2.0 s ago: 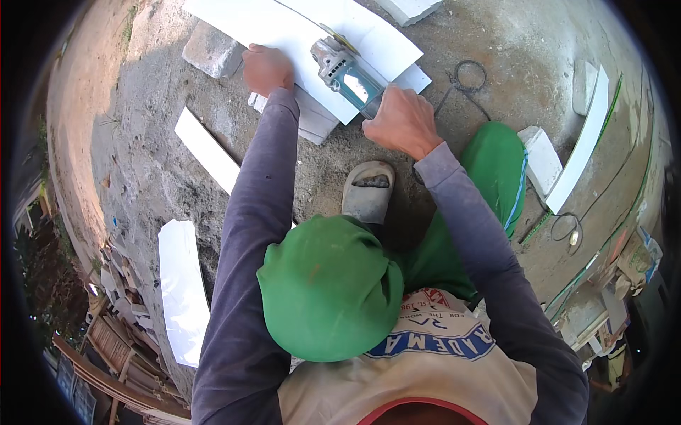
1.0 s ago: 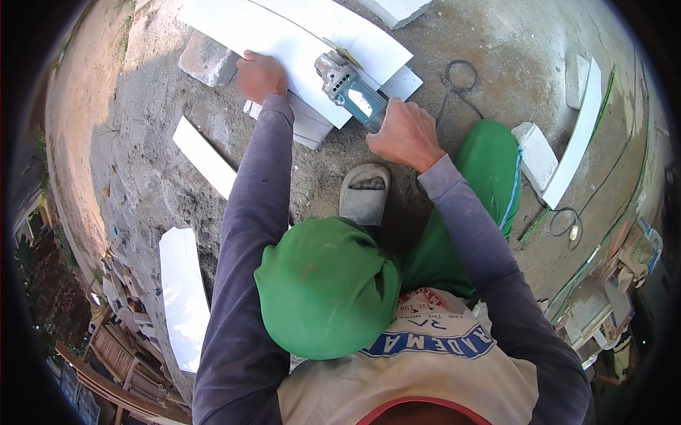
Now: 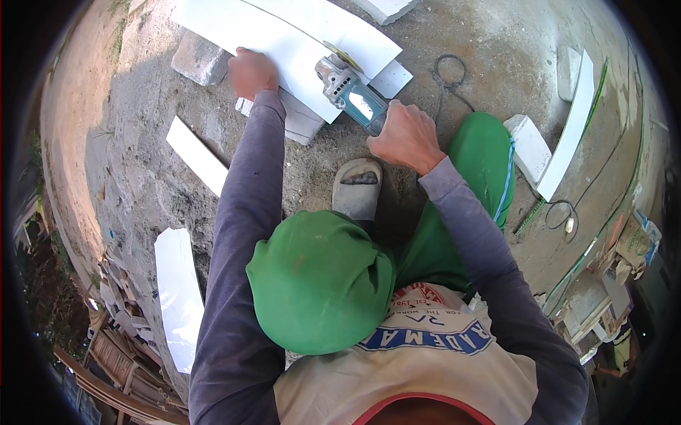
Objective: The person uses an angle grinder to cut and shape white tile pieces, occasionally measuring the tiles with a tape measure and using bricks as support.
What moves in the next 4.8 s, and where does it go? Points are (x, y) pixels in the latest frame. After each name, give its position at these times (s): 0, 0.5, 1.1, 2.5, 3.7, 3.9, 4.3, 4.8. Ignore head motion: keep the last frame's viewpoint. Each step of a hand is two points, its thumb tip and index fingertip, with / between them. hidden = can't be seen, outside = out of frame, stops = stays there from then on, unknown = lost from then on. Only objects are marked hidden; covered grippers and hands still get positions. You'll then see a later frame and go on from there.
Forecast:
teal angle grinder with yellow disc: (353, 93) (360, 98) (357, 99) (353, 99) (359, 102) (359, 103) (374, 106) (428, 89)
left hand: (241, 50)/(244, 63) (242, 50)/(245, 63) (239, 50)/(245, 64) (239, 51)/(244, 63) (240, 51)/(245, 62) (241, 51)/(244, 62) (239, 49)/(243, 63) (224, 52)/(224, 59)
right hand: (382, 137)/(396, 124) (383, 143)/(399, 129) (385, 143)/(400, 127) (378, 142)/(394, 125) (385, 145)/(399, 130) (387, 146)/(401, 130) (392, 154)/(410, 137) (418, 140)/(431, 133)

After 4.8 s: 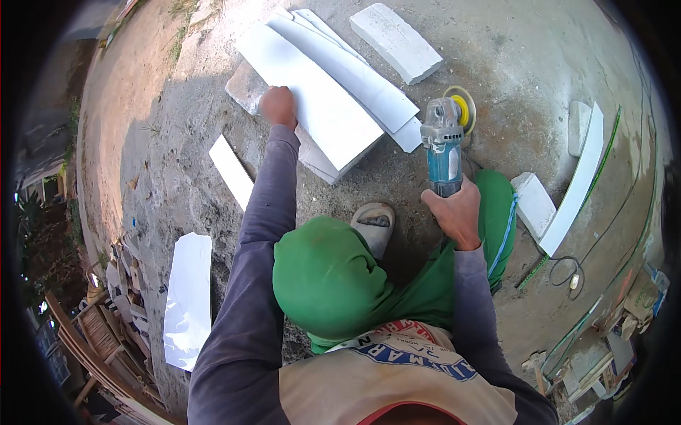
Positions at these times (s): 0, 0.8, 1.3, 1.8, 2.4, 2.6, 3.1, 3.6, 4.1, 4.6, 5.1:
teal angle grinder with yellow disc: (444, 147) (426, 136) (412, 135) (394, 129) (406, 119) (497, 101) (560, 104) (549, 96) (549, 97) (548, 89) (548, 99)
wide white tile strip: (311, 96) (277, 66) (289, 101) (302, 104) stops
left hand: (279, 87)/(278, 92) (253, 64)/(256, 72) (269, 100)/(273, 107) (368, 143)/(383, 147) (364, 159)/(375, 159) (341, 183)/(349, 181) (361, 196)/(364, 195) (349, 203)/(352, 205) (350, 201)/(354, 202) (354, 201)/(355, 203) (328, 151)/(328, 172)
right hand: (430, 190)/(443, 186) (417, 187)/(432, 180) (408, 187)/(423, 180) (386, 180)/(398, 171) (395, 165)/(409, 165) (465, 129)/(470, 141) (545, 119)/(557, 126) (538, 113)/(557, 113) (540, 114)/(561, 101) (536, 107)/(556, 92) (476, 155)/(491, 140)

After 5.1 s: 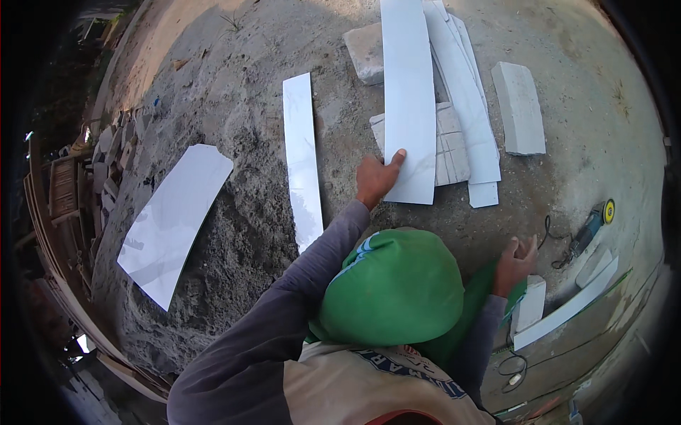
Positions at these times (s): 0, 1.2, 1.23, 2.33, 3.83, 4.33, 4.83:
wide white tile strip: (410, 98) (557, 142) (569, 160) (554, 328) stops
large white marbled tile: (176, 221) (176, 221) (176, 221) (176, 221) (160, 220) (165, 230) (161, 210)
left hand: (400, 154)/(385, 171) (467, 173)/(463, 175) (471, 179)/(465, 182) (396, 207)/(388, 215) (126, 261)/(129, 265) (110, 256)/(112, 247) (77, 240)/(80, 231)
right hand: (516, 238)/(533, 233) (519, 202)/(490, 201) (530, 215)/(501, 213) (543, 332)/(540, 325) (514, 232)/(511, 248) (459, 171)/(464, 188) (247, 205)/(258, 221)

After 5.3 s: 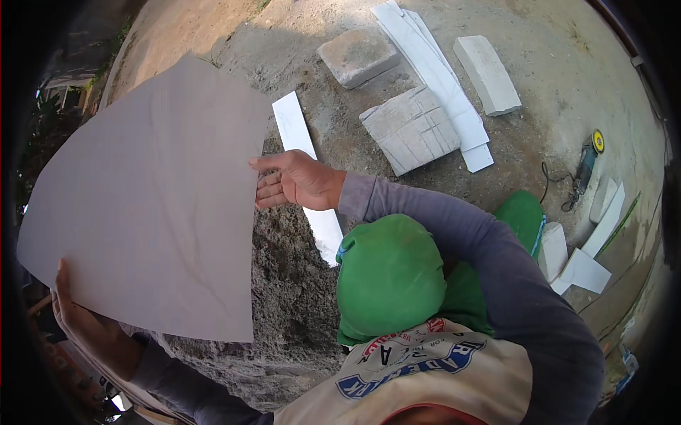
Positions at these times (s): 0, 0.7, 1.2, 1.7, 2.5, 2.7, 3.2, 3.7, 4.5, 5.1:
large white marbled tile: (154, 207) (387, 114) (400, 113) (409, 104) stops
narrow white tile strip with chipped end: (306, 175) (306, 175) (304, 169) (302, 175) (380, 111) (374, 110) (367, 106) stops
green measuring tape: (619, 225) (619, 225) (619, 225) (619, 225) (619, 225) (619, 225) (606, 247) (519, 354) (586, 324) (587, 143)
left hand: (98, 279)/(69, 250) (365, 206)/(378, 205) (319, 173)/(303, 174) (304, 163)/(287, 161) (389, 80)/(349, 77) (379, 79)/(336, 76) (353, 75)/(335, 77) (320, 78)/(318, 78) (457, 205)/(463, 211) (471, 158)/(469, 148)
right hand: (253, 164)/(245, 180) (432, 64)/(444, 75) (477, 89)/(481, 91) (490, 181)/(490, 178) (487, 216)/(487, 216) (541, 246)/(542, 245) (518, 312)/(517, 318) (408, 406)/(410, 408) (559, 310)/(559, 310) (498, 215)/(497, 213)

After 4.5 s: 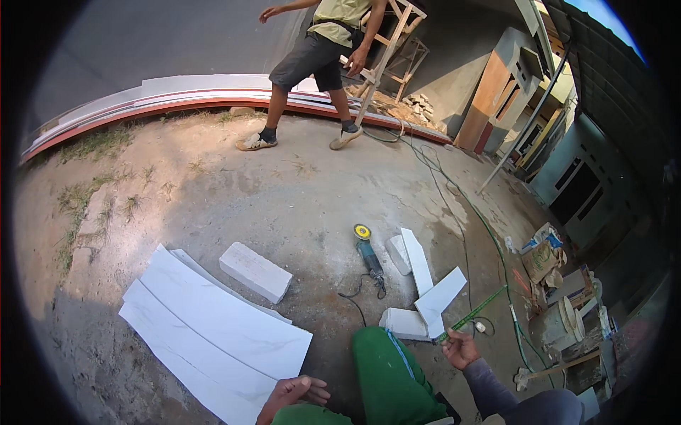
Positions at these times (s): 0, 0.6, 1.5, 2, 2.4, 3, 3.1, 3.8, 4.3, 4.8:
narrow white tile strip with chipped end: (195, 348) (195, 348) (195, 348) (195, 348) (199, 353) (199, 364) (201, 361) (207, 351) (209, 348) (213, 360)
green measuring tape: (476, 310) (351, 259) (323, 305) (323, 285) (322, 292) (327, 302) (325, 302) (326, 303) (337, 295) (310, 317)
left hand: (314, 381)/(323, 379) (293, 348)/(286, 340) (268, 316)/(259, 312) (299, 366)/(301, 373) (267, 363)/(251, 359) (214, 338)/(186, 340) (218, 336)/(189, 338) (221, 336)/(195, 337) (241, 345)/(204, 343) (296, 389)/(254, 371)
right hand: (451, 334)/(451, 334) (345, 357)/(343, 357) (318, 330)/(319, 333) (315, 309)/(313, 312) (330, 282)/(328, 283) (339, 286)/(337, 289) (335, 285)/(334, 288) (333, 289)/(334, 291) (340, 286)/(342, 287) (332, 285)/(331, 288)

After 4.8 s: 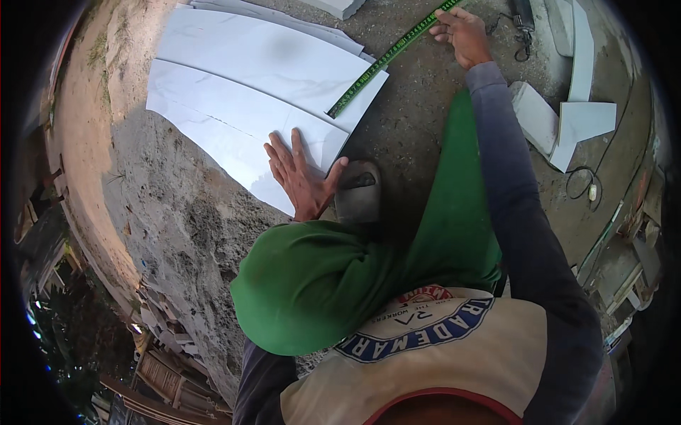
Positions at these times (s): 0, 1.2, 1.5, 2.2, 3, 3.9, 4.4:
green measuring tape: (396, 49) (373, 67) (369, 73) (381, 62) (401, 37) (392, 48) (381, 62)
left hand: (341, 158)/(288, 130) (289, 124)/(234, 125) (292, 121)/(236, 120) (292, 122)/(237, 119) (267, 98)/(214, 115) (262, 84)/(211, 106) (263, 79)/(211, 102)
right hand: (439, 11)/(436, 14) outside stops

